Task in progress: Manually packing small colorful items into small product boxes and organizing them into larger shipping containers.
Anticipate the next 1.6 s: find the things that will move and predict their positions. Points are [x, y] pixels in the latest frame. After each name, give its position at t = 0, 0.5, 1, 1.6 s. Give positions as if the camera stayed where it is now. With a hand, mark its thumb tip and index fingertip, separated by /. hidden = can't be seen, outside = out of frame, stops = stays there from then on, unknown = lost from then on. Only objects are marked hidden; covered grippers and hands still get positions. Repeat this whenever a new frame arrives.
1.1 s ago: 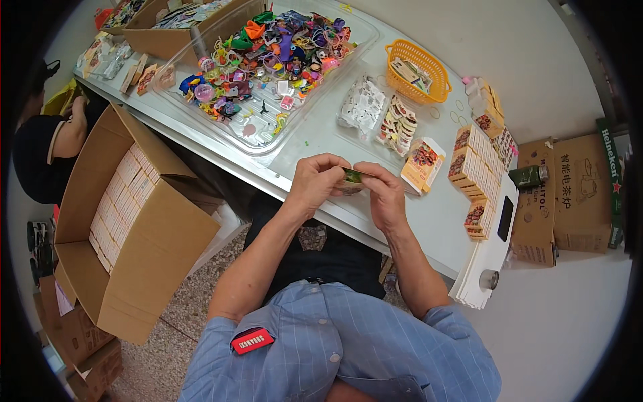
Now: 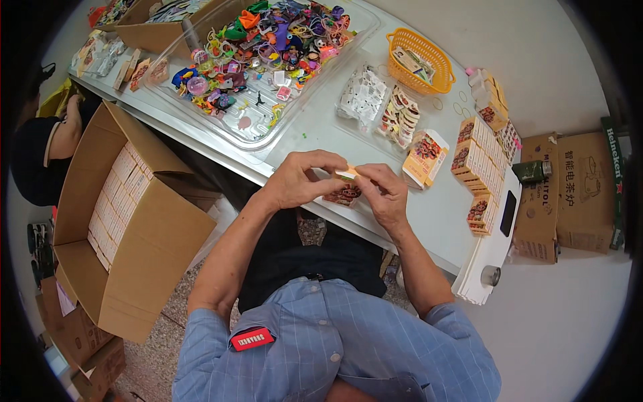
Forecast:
left hand: [337, 181]/[345, 169] [344, 174]/[349, 168] [349, 173]/[350, 171] [341, 178]/[349, 173]

